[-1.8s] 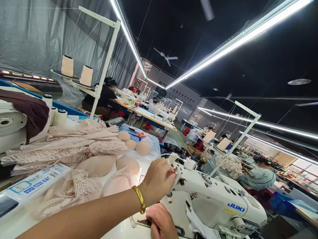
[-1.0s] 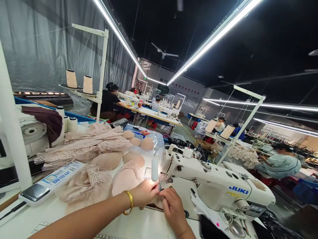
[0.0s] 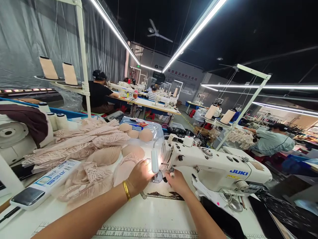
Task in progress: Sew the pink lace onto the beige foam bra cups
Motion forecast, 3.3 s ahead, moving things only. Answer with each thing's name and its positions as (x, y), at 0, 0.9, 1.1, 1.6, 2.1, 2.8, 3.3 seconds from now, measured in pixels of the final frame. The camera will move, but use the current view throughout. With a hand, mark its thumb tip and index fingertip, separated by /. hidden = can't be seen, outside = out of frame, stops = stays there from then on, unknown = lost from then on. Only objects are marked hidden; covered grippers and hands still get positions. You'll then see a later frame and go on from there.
dark metal thread snips: (183, 196) (176, 192) (175, 195) (171, 197) (184, 179) stops
left hand: (153, 170)/(156, 174) (159, 192)/(157, 198) (158, 191)/(156, 197) (158, 189)/(157, 195) (153, 176)/(150, 182) (153, 174)/(150, 177) (152, 174)/(149, 175)
right hand: (166, 175)/(169, 181) (180, 191)/(177, 194) (179, 194)/(177, 200) (174, 192)/(175, 196) unknown

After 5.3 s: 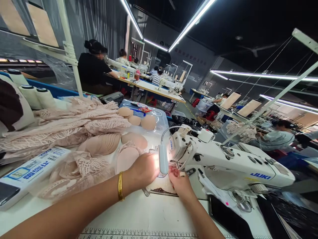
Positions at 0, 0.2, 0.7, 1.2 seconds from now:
foam bra cup with pink lace: (128, 158) (128, 158) (125, 165) (91, 201)
left hand: (157, 167)/(158, 172) (144, 170)/(143, 171) (122, 176)/(124, 180) (134, 173)/(123, 181)

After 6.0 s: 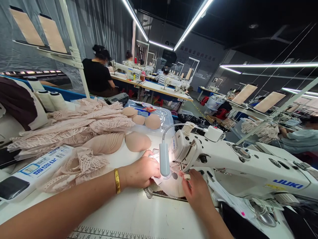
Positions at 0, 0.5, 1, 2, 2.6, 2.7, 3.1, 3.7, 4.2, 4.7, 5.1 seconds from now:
foam bra cup with pink lace: (166, 181) (160, 180) (161, 181) (164, 183) (165, 182) (167, 182) (163, 183) (160, 182) (161, 182) (162, 180) (160, 173)
left hand: (156, 176)/(155, 180) (152, 177)/(152, 181) (153, 177)/(151, 181) (153, 177)/(152, 181) (152, 177)/(153, 181) (152, 177)/(153, 181) (151, 178)/(154, 182) (150, 178)/(157, 183) (153, 178)/(156, 182) (156, 177)/(156, 180) (157, 192)/(152, 195)
right hand: (187, 177)/(180, 177) (171, 173)/(168, 179) (172, 173)/(168, 179) (174, 178)/(174, 180) unknown

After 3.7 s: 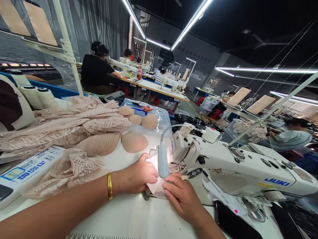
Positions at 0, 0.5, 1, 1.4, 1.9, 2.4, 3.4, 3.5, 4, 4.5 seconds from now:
foam bra cup with pink lace: (158, 183) (158, 183) (159, 181) (158, 174) (157, 172) (153, 159) (151, 157) stops
sheer pink lace piece: (57, 181) (57, 181) (57, 181) (57, 181) (57, 181) (57, 181) (93, 201) (113, 218) (128, 234) (126, 236)
left hand: (148, 180)/(154, 185) (151, 180)/(154, 183) (154, 179)/(153, 182) (155, 194)/(150, 197) (157, 180)/(153, 184) (154, 200)/(151, 195) outside/(110, 230) outside (112, 211)/(110, 211) (123, 203)/(114, 202)
right hand: (169, 190)/(163, 188) (169, 189)/(163, 190) (171, 187)/(164, 186) (171, 196)/(160, 195) (171, 185)/(161, 180) (172, 183)/(163, 177) (145, 224)/(131, 217) (137, 229)/(122, 222) (131, 212)/(132, 191) (132, 214)/(144, 212)

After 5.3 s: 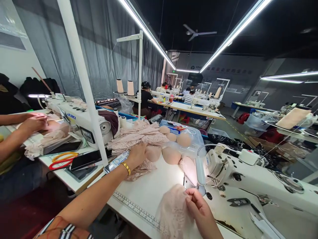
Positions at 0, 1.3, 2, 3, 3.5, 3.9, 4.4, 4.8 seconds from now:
sheer pink lace piece: (175, 212) (173, 214) (172, 221) (179, 197) (179, 196) (180, 195) (180, 195) (180, 199)
beige foam bra cup: (152, 153) (148, 143) (173, 199) (183, 191) (185, 188) (185, 187) (186, 188) (186, 190)
left hand: (148, 151)/(149, 147) (148, 139)/(149, 138) (182, 201)/(191, 187) (181, 189)/(178, 190) (177, 190)/(177, 190) (182, 186)/(181, 189) (184, 186)/(182, 191) (184, 189)/(182, 195)
right hand: (187, 195)/(185, 197) (190, 190)/(190, 187) (191, 197)/(191, 191) (199, 194)/(191, 197) (202, 200)/(191, 197) (203, 201)/(191, 195) (202, 203)/(190, 197) (202, 204)/(190, 198)

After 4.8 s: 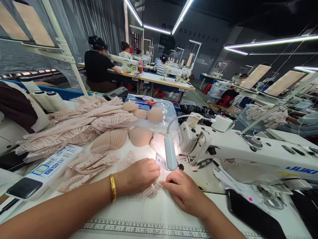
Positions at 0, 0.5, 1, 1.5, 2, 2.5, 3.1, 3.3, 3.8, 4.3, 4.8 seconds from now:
sheer pink lace piece: (152, 184) (152, 184) (162, 178) (162, 178) (162, 177) (163, 176) (134, 194) (134, 207) (142, 216) (139, 227) (141, 214)
beige foam bra cup: (156, 177) (158, 177) (163, 173) (164, 173) (164, 173) (164, 171) (146, 197) (145, 212) (158, 228) (152, 229) (152, 226)
left hand: (154, 176)/(152, 183) (157, 175)/(158, 178) (163, 168)/(167, 170) stops
right hand: (173, 186)/(160, 186) (173, 179)/(164, 177) (177, 172)/(173, 177) (177, 173)/(175, 178) (179, 174)/(173, 176) (178, 171)/(172, 172) (155, 199)/(158, 178) (155, 226)/(160, 194) outside/(165, 220) (168, 227)/(165, 210) (169, 227)/(165, 203)

